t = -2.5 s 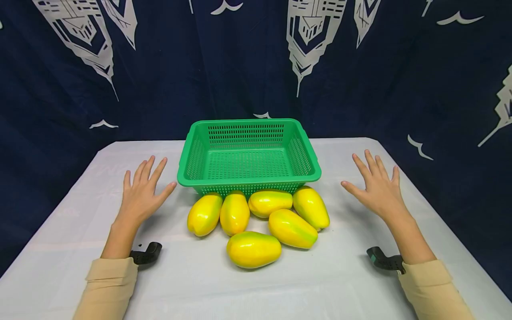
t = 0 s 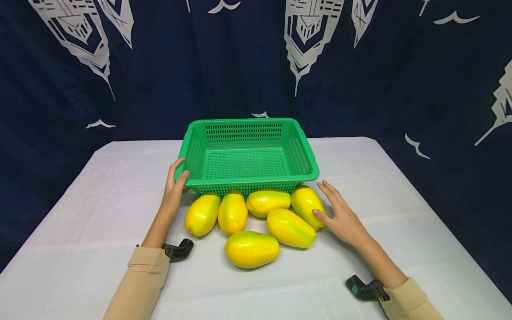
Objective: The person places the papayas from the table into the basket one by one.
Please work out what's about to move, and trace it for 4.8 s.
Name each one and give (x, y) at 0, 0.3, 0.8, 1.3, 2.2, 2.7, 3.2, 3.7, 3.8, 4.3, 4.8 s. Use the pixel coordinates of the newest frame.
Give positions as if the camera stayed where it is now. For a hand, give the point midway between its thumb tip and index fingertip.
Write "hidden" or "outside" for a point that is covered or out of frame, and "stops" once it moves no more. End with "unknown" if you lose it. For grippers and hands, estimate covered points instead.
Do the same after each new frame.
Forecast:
yellow papaya: (309, 207) (309, 207) (310, 206) (313, 205) (333, 194) (343, 187) (342, 184) (334, 184) (331, 184) (320, 172) (312, 161)
right hand: (320, 196) (316, 201) (316, 203) (321, 200) (343, 191) (353, 184) (353, 182) (343, 183) (341, 183) (330, 171) (321, 159)

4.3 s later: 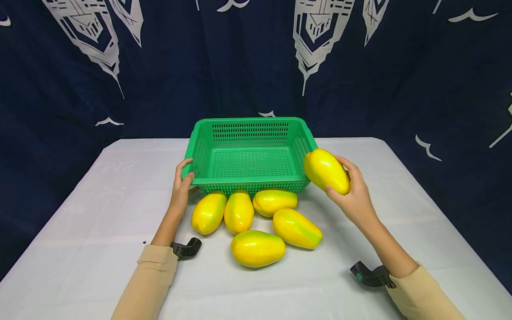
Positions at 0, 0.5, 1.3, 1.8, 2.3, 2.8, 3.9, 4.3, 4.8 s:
yellow papaya: (327, 172) (320, 161) (306, 156) (300, 162) (299, 166) (297, 170) stops
right hand: (338, 172) (329, 160) (313, 155) (305, 160) (304, 161) (303, 164) (312, 171) (314, 182) (312, 201)

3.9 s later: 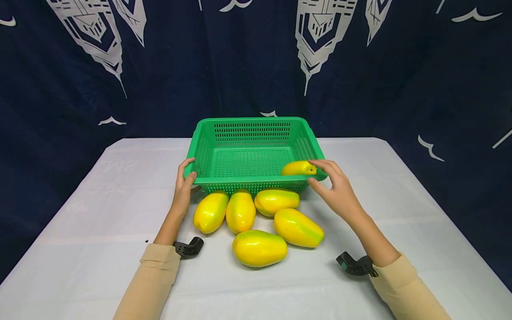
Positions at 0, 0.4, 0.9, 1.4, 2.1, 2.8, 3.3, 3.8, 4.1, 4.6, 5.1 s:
yellow papaya: (299, 228) (299, 228) (299, 228) (299, 228) (299, 228) (298, 228) (298, 227) (301, 223) (307, 216) (315, 199) (326, 176)
right hand: (314, 171) (315, 182) (314, 201) (310, 214) (305, 223) (302, 226) (303, 225) (307, 221) (313, 215) (325, 199) (335, 177)

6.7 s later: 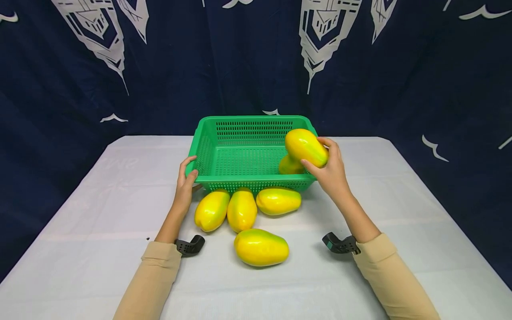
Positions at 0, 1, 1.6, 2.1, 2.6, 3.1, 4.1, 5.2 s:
yellow papaya: (306, 148) (282, 162) (271, 168) stops
right hand: (317, 149) (292, 160) (286, 166) (288, 164) (295, 175) (294, 199) (293, 204) (291, 200)

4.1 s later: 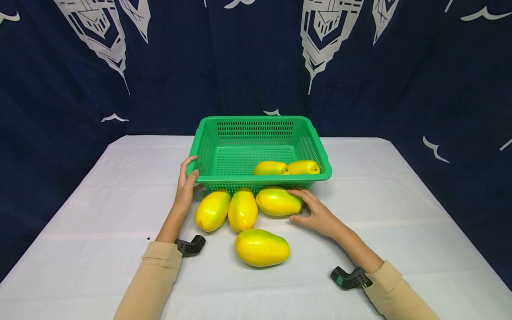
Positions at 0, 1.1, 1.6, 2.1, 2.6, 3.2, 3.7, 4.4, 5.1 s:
yellow papaya: (279, 202) (279, 202) (279, 201) (279, 199) (283, 194) (299, 176) (307, 160) (287, 144) (282, 153)
right hand: (294, 205) (291, 201) (293, 199) (294, 198) (298, 193) (314, 178) (320, 161) (298, 144) (291, 150)

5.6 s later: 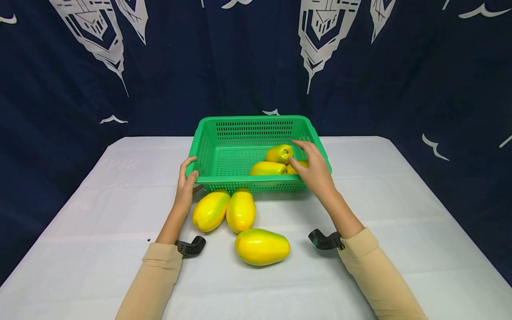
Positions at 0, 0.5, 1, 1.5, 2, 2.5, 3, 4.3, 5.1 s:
yellow papaya: (262, 247) (262, 247) (262, 247) (262, 247) (262, 247) (263, 246) (262, 247) (269, 231) (289, 202)
right hand: (296, 150) (299, 169) (290, 199) (283, 216) (273, 235) (271, 244) (268, 245) (279, 227) (301, 200)

